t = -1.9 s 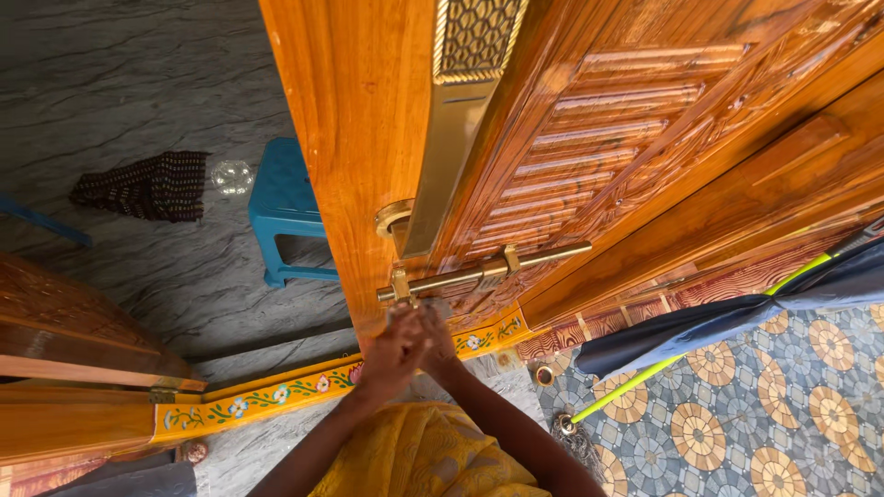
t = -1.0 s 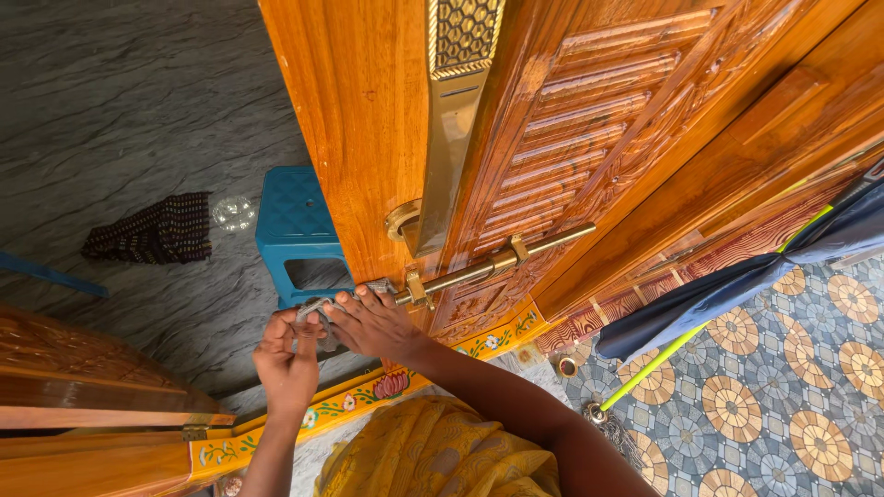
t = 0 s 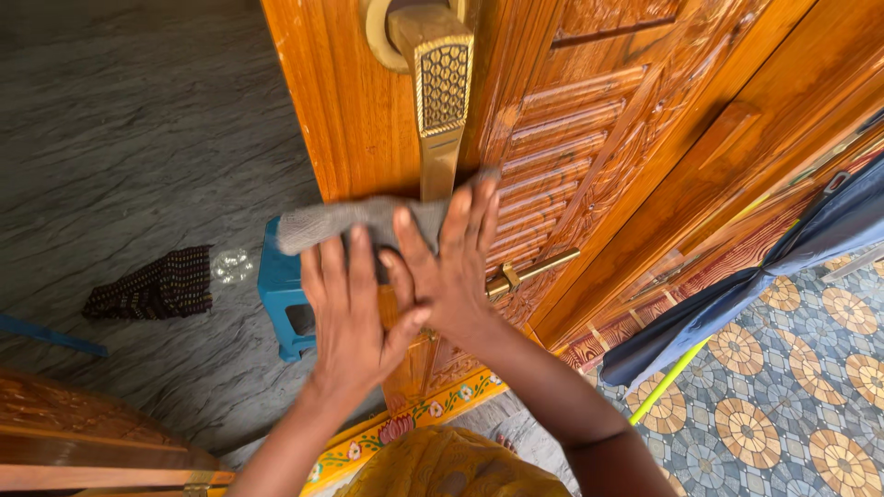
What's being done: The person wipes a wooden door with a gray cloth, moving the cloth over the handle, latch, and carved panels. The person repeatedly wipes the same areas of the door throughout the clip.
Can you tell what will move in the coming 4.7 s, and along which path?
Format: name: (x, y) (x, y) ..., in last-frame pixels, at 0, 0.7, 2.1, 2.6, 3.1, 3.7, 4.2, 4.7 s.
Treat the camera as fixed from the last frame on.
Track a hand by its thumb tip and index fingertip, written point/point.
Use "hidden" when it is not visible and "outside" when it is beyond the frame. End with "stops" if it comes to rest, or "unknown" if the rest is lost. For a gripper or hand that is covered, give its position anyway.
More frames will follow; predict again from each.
gray cloth: (387, 224) (382, 248) (429, 290) (414, 311) (425, 304) (460, 297) (483, 290) (459, 320)
left hand: (428, 312)/(360, 232) (380, 277)/(385, 250) (415, 327)/(410, 291) (407, 344)/(407, 319) (397, 338)/(402, 316) (456, 330)/(460, 303) (459, 327)/(469, 296) (426, 345)/(437, 324)
right hand: (385, 246)/(404, 210) (397, 274)/(395, 249) (460, 295)/(444, 279) (450, 316)/(439, 295) (466, 314)/(451, 289) (487, 308)/(483, 295) (506, 297)/(503, 282) (484, 319)/(476, 301)

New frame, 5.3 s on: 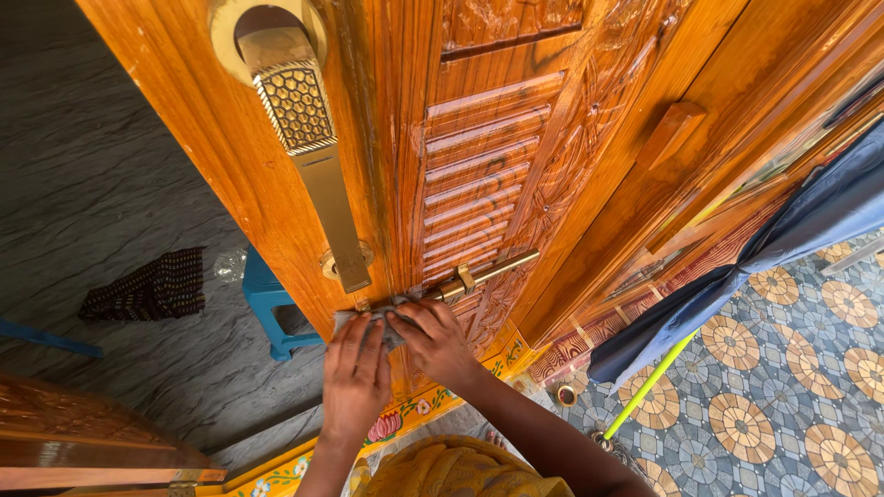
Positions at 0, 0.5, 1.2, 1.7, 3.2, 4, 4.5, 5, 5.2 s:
gray cloth: (383, 316) (377, 346) (388, 357) (373, 331) (466, 290) (491, 290) (438, 290) (365, 302) (351, 295)
left hand: (376, 348)/(378, 323) (377, 378)/(388, 353) (375, 371)/(373, 354) (362, 353)/(366, 333) (449, 321)/(453, 287) (477, 332)/(457, 280) (410, 327)/(415, 314) (316, 315)/(322, 319) (308, 319)/(292, 308)
right hand: (407, 334)/(390, 315) (402, 361)/(398, 356) (408, 363)/(392, 344) (390, 350)/(379, 331) (481, 303)/(474, 280) (521, 287)/(519, 267) (471, 282)/(464, 263) (384, 318)/(383, 276) (363, 338)/(363, 286)

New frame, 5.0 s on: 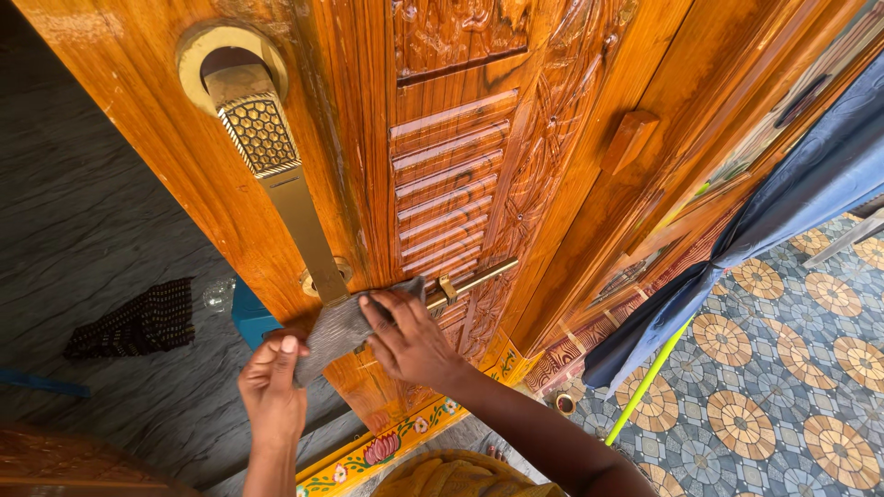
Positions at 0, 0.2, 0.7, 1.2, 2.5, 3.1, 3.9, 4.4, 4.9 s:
gray cloth: (348, 324) (333, 318) (322, 321) (290, 292) (413, 195) (299, 192) (544, 153) (393, 187) (522, 100)
left hand: (299, 340)/(305, 345) (291, 345)/(274, 335) (315, 328)/(297, 316) (296, 296)/(297, 262) (419, 223)/(375, 182) (444, 311)/(409, 275) (460, 311)/(432, 263) (465, 302)/(405, 263) (501, 191)/(489, 149)
right hand: (369, 339)/(364, 298) (348, 361)/(345, 308) (341, 382)/(334, 326) (362, 353)/(356, 320) (443, 313)/(446, 288) (313, 247)/(267, 252) (510, 155)/(557, 102) (365, 224)/(359, 178) (507, 113)/(549, 47)

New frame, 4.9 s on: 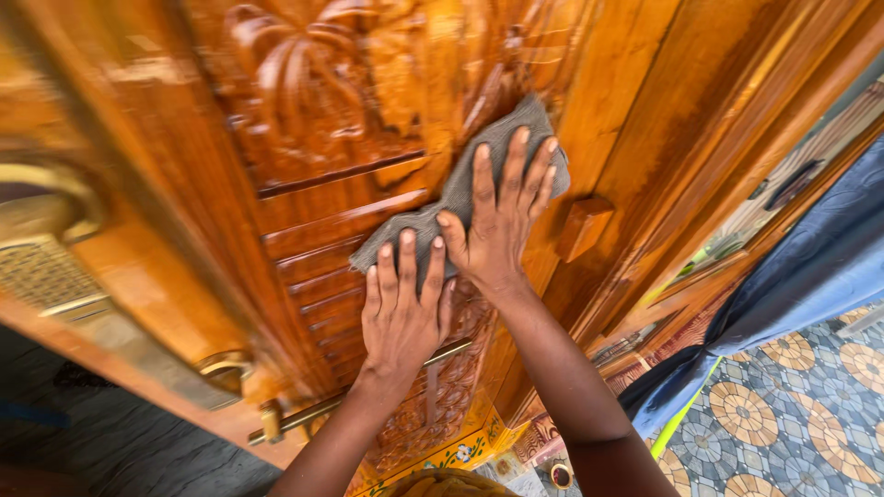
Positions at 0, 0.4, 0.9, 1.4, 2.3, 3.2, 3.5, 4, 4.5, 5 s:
gray cloth: (463, 193) (504, 248) (505, 327) (406, 401) (348, 451) (514, 347) (450, 383) (322, 458) (386, 420) (469, 376)
left hand: (450, 283)/(433, 240) (500, 316)/(482, 276) (481, 388)/(480, 351) (393, 451)/(391, 413) (347, 494)/(340, 456) (487, 388)/(495, 354) (423, 425)/(431, 392) (325, 495)/(304, 471) (381, 461)/(373, 434) (450, 423)/(449, 387)
right hand: (439, 212)/(482, 146) (501, 254)/(544, 212) (490, 338)/(520, 307) (416, 407)/(424, 383) (375, 453)/(364, 442) (501, 363)/(518, 353) (457, 401)/(472, 370) (368, 465)/(353, 443) (414, 425)/(418, 407) (485, 384)/(491, 349)

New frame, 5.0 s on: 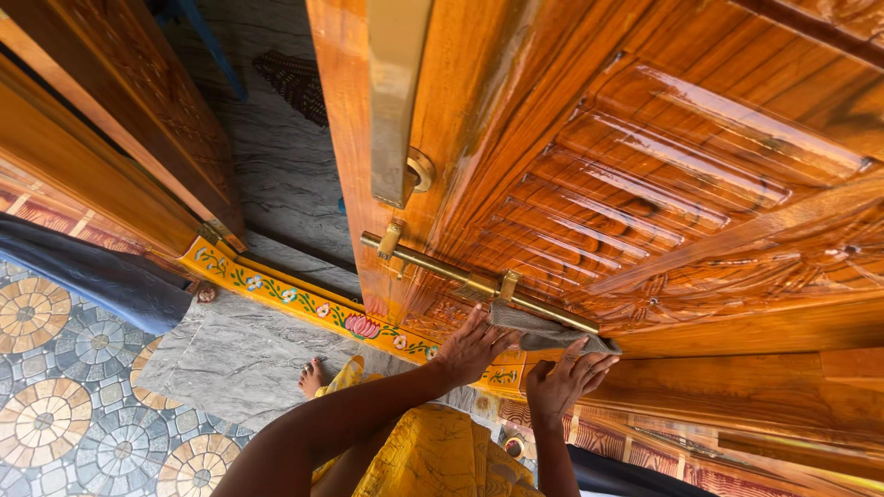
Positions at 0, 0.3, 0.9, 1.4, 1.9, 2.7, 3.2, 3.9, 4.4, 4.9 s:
gray cloth: (541, 335) (486, 308) (395, 277) (384, 275) (339, 264) (357, 275) (631, 186) (645, 219) (589, 185) (634, 52)
left hand: (491, 353)/(518, 328) (444, 332)/(464, 303) (372, 301)/(374, 271) (370, 301)/(379, 269) (334, 283)/(299, 229) (360, 289)/(342, 257) (569, 223)/(551, 121) (594, 245)/(537, 134) (554, 193)/(532, 103) (489, 364)/(501, 293)
right hand: (547, 355)/(583, 336) (481, 321)/(521, 309) (409, 306)/(418, 292) (391, 312)/(399, 287) (353, 332)/(355, 287) (385, 278)/(395, 264) (701, 204)/(883, 198) (667, 238)/(818, 269) (544, 209)/(597, 153) (558, 84)/(613, 3)

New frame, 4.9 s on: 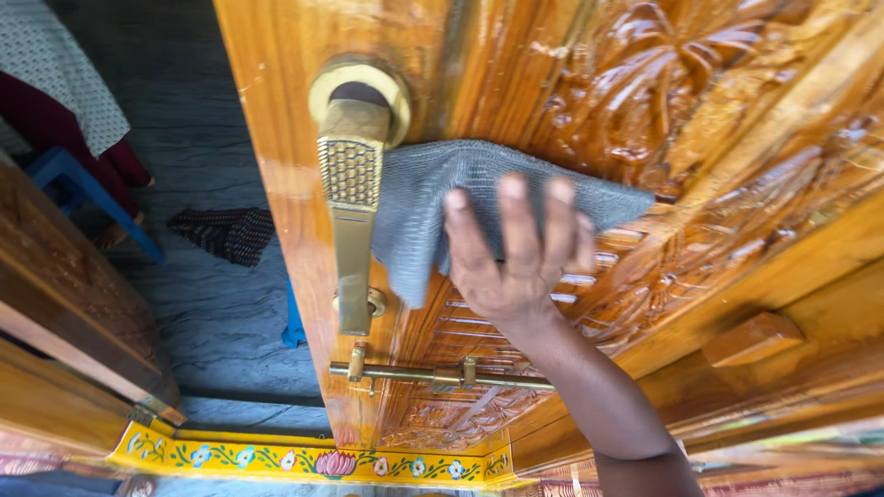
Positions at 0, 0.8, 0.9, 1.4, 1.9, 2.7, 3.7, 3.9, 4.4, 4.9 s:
gray cloth: (477, 207) (354, 248) (370, 267) (414, 364) (292, 331) (436, 266) (617, 266) (680, 279) (626, 321) (639, 304)
left hand: (460, 431)/(451, 373) (336, 398)/(341, 365) (331, 409)/(341, 378) (293, 416)/(305, 391) (206, 381)/(217, 356) (409, 397)/(402, 348) (625, 324)/(627, 257) (684, 339)/(690, 266) (635, 374)/(654, 319) (661, 335)/(699, 301)
right hand: (442, 230)/(454, 190) (331, 266)/(329, 217) (351, 281)/(351, 238) (380, 386)/(409, 360) (287, 376)/(284, 325) (384, 286)/(385, 259) (595, 293)/(639, 247) (675, 283)/(769, 268) (623, 334)/(701, 318) (642, 336)/(718, 320)

